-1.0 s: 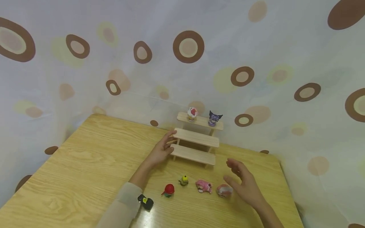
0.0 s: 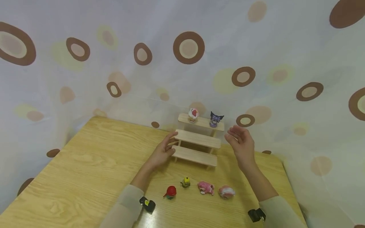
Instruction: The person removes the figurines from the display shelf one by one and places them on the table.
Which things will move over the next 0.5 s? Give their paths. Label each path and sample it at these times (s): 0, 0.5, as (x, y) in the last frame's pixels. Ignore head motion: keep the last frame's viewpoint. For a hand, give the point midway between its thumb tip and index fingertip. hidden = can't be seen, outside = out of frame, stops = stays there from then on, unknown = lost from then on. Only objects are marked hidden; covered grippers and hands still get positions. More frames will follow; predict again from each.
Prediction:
right hand: (232, 130) (225, 122)

